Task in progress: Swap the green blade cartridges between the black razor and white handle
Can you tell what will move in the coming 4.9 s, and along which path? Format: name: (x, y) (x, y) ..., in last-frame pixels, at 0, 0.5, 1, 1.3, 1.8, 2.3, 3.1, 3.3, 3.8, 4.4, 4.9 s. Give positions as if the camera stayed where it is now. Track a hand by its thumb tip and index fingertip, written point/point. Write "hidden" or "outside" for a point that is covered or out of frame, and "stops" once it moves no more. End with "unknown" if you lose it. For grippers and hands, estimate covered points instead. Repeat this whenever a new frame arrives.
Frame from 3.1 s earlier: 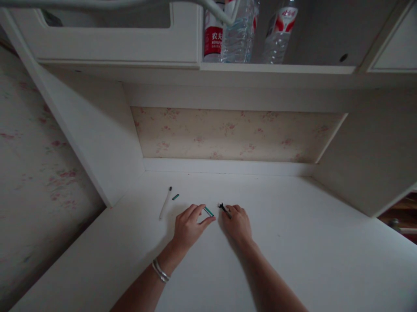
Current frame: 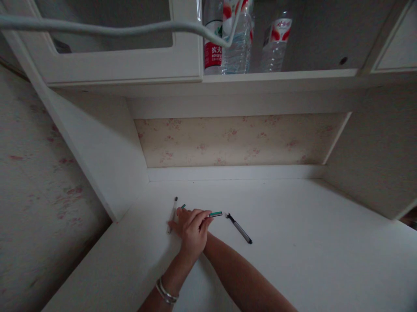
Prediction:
white toothbrush with dark bristles: (173, 212) (176, 210) (211, 205) (238, 221) (226, 236) (226, 236) (227, 237) (230, 235) stops
left hand: (211, 217)/(213, 214) (211, 218)/(213, 214) (207, 217)/(210, 213) (212, 220)/(213, 216) (211, 222)/(214, 217) (212, 222)/(215, 217) (214, 223)/(217, 220) stops
right hand: (190, 217)/(185, 207) (185, 220)/(182, 213) (212, 213)/(211, 218) (242, 230)/(240, 227) (231, 245)/(230, 256) (231, 243)/(231, 254) (231, 242)/(232, 255) (233, 241)/(234, 253) (233, 243)/(235, 256) stops

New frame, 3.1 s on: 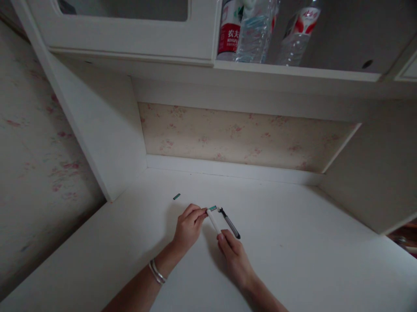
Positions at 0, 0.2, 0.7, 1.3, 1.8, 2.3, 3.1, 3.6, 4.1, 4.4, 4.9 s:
white toothbrush with dark bristles: (217, 229) (220, 227) (218, 229) (223, 227) (221, 229) (220, 229) (218, 228) (225, 225) (219, 230) (219, 228) (223, 226)

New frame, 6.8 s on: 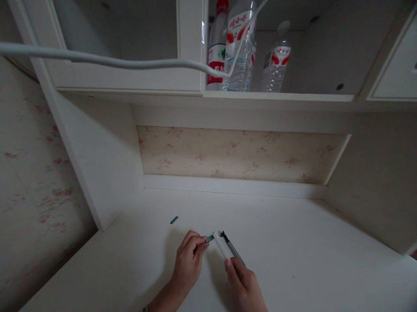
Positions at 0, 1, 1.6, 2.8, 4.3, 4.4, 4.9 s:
green blade cartridge: (209, 238) (211, 237) (216, 240) (220, 251) (302, 246) stops
white toothbrush with dark bristles: (225, 255) (247, 238) (287, 244) (294, 255) stops
left hand: (206, 242)/(208, 245) (206, 242)/(208, 242) (211, 246)/(212, 246) (216, 251)/(220, 250) (166, 229)/(176, 216) (167, 228)/(178, 216) (173, 224)/(179, 219)
right hand: (225, 262)/(227, 279) (250, 245)/(247, 245) (293, 248)/(288, 253) (227, 256)/(223, 255) (252, 242)/(248, 244) (240, 242)/(237, 242) (233, 249)/(230, 245)

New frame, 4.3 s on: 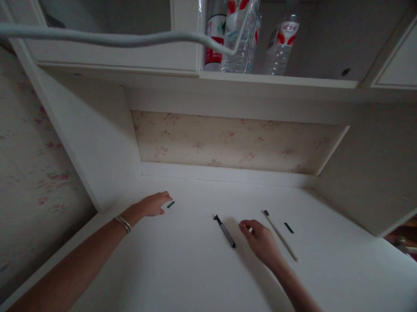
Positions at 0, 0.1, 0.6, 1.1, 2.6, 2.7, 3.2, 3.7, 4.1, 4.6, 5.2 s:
green blade cartridge: (171, 205) (171, 205) (172, 202) (191, 204) (197, 228) (198, 230) (201, 230) stops
black and gray razor handle: (225, 231) (225, 231) (225, 227) (222, 220) (203, 260) stops
left hand: (163, 212)/(173, 201) (164, 211)/(174, 201) (170, 208)/(176, 204) (188, 209)/(193, 203) (196, 232)/(205, 225) (197, 233)/(205, 226) (199, 234)/(207, 227) (200, 235)/(207, 226) (199, 233)/(207, 226) (200, 236)/(208, 226) (199, 238)/(208, 226)
right hand: (242, 224)/(239, 226) (232, 224)/(229, 224) (225, 230)/(223, 227) (224, 223)/(220, 222) (208, 237)/(206, 248) stops

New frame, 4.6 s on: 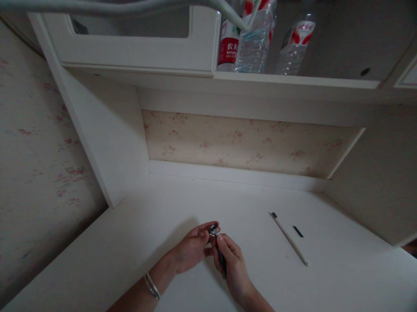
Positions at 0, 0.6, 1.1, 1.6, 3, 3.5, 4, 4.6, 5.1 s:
black and gray razor handle: (222, 256) (221, 253) (227, 248) (223, 253) (223, 258) (220, 246) (218, 249) (216, 252) (219, 243)
left hand: (209, 234)/(216, 225) (209, 236)/(217, 225) (209, 238)/(217, 226) (208, 238)/(217, 228) (207, 234)/(214, 225) (209, 228)/(209, 221) stops
right hand: (218, 235)/(213, 247) (219, 235)/(214, 249) (218, 237)/(213, 251) (219, 235)/(215, 253) (215, 237)/(212, 253) (216, 234)/(210, 235) (217, 232)/(209, 242) (214, 235)/(205, 242) (213, 239)/(210, 231)

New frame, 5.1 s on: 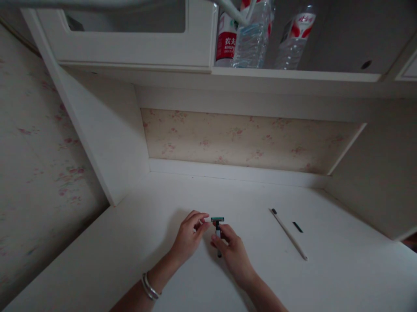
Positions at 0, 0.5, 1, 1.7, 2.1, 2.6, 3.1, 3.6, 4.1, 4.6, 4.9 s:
green blade cartridge: (218, 219) (225, 213) (263, 203) (278, 211) (276, 211) (280, 211) (278, 211) (275, 212) stops
black and gray razor handle: (219, 238) (223, 234) (272, 218) (285, 223) (283, 222) (284, 224) (283, 222) (283, 222) (286, 229) stops
left hand: (209, 222)/(211, 217) (213, 228)/(215, 234) (214, 239)/(216, 245) (213, 242)/(215, 248) (214, 243)/(216, 249) (215, 245)/(217, 249) (215, 245)/(217, 250) (216, 246)/(218, 249) (217, 246)/(220, 243) (209, 248)/(215, 245) (209, 248)/(215, 247)
right hand: (213, 235)/(210, 227) (218, 229)/(217, 219) (268, 216)/(267, 214) (284, 222)/(281, 224) (283, 222)/(280, 225) (282, 224)/(283, 223) (288, 225)/(283, 227) (286, 224)/(283, 223) (239, 223)/(237, 225) (220, 252)/(206, 251) (221, 256)/(210, 259)

